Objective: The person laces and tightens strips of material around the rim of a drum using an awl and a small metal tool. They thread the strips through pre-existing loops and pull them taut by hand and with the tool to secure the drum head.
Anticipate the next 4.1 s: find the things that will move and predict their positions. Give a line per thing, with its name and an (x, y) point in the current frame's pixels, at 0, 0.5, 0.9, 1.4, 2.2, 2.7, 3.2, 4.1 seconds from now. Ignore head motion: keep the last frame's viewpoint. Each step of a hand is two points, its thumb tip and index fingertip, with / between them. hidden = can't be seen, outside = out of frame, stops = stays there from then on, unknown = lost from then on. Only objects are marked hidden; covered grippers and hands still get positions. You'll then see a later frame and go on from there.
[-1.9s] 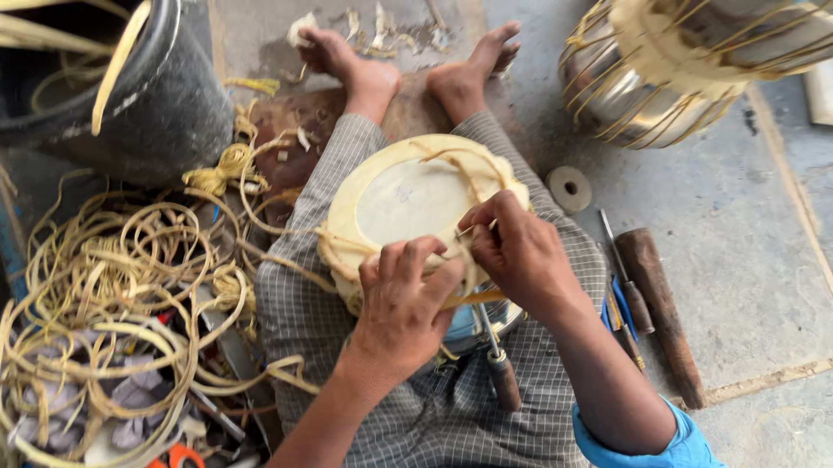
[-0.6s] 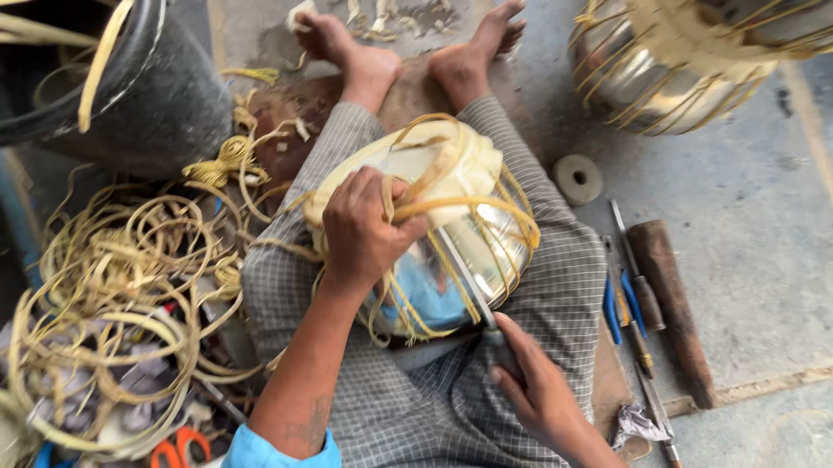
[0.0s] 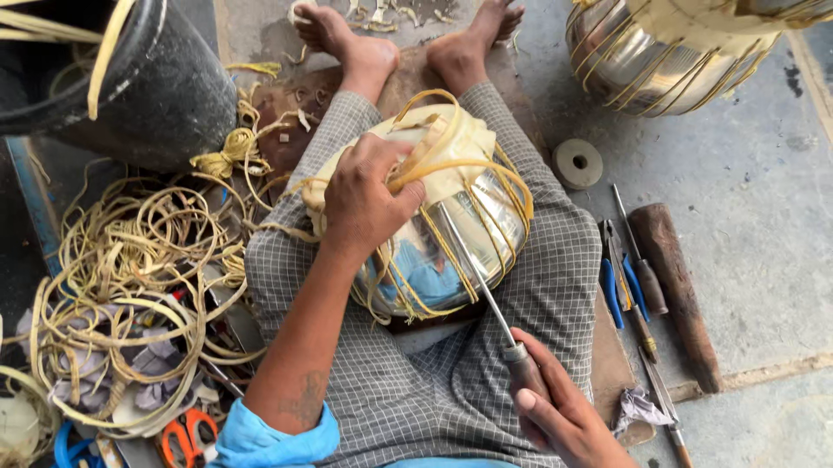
long wooden-handled awl: (509, 338) (495, 309) (461, 232) (500, 280) (482, 316) stops
rawhide lacing strip: (458, 164) (467, 163) (464, 174) (475, 163) (453, 181) (484, 237) (458, 212) (415, 244)
left hand: (416, 179)/(404, 144) (427, 182)/(420, 157) (447, 199)/(425, 181) (441, 202)/(430, 149) (414, 253)/(414, 219) (474, 374)/(453, 353) (515, 406)/(554, 379) (329, 219)/(324, 207)
right hand: (523, 394)/(514, 340) (493, 342)/(510, 300) (482, 277)/(470, 239) (503, 314)/(514, 270) (470, 255)/(448, 262) (524, 342)/(526, 328) (539, 372)/(561, 351) (473, 166)/(459, 142)

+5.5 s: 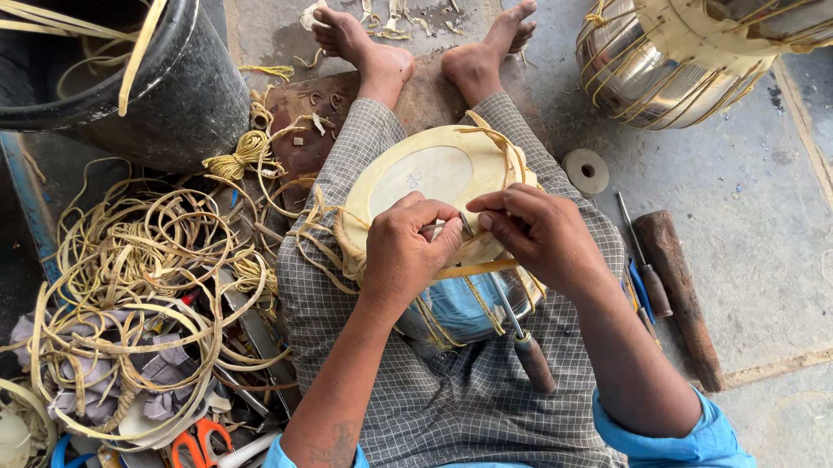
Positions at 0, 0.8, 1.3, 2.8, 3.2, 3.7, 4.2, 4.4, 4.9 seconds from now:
right hand: (484, 223)/(476, 208) (485, 225)/(477, 208) (481, 225)/(477, 215) (477, 218)/(487, 209) (494, 208)/(500, 205) (493, 211)/(499, 208) (477, 219)/(480, 206) (480, 219)/(488, 209) (475, 220)/(480, 205)

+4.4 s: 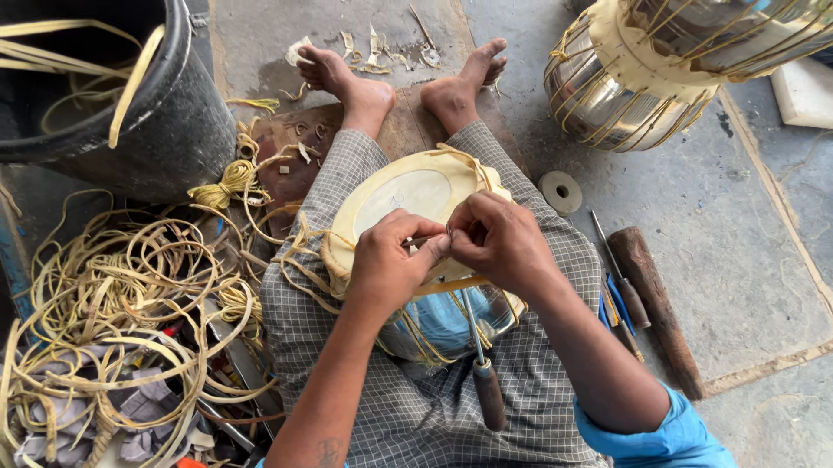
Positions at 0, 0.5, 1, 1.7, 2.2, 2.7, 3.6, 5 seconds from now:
steel drum with hide head: (422, 252) (428, 252) (426, 255) (422, 262) (421, 262) (429, 261) (434, 250) (436, 240)
long wooden-handled awl: (480, 359) (480, 359) (480, 359) (480, 359) (480, 359) (480, 359) (514, 346) (508, 373)
rawhide lacing strip: (450, 285) (453, 281) (451, 284) (442, 283) (443, 284) (468, 271) (459, 208) (452, 195)
left hand: (444, 240)/(438, 232) (438, 234)/(433, 229) (442, 233)/(437, 227) (432, 228)/(425, 227) (435, 239)/(425, 239) (438, 286)/(448, 245) (432, 231)/(413, 221) (429, 229)/(416, 201)
right hand: (455, 239)/(462, 230) (450, 240)/(454, 226) (455, 237)/(461, 228) (452, 228)/(461, 222) (454, 225)/(466, 219) (466, 221)/(465, 206) (534, 402)/(500, 353) (515, 434)/(486, 389)

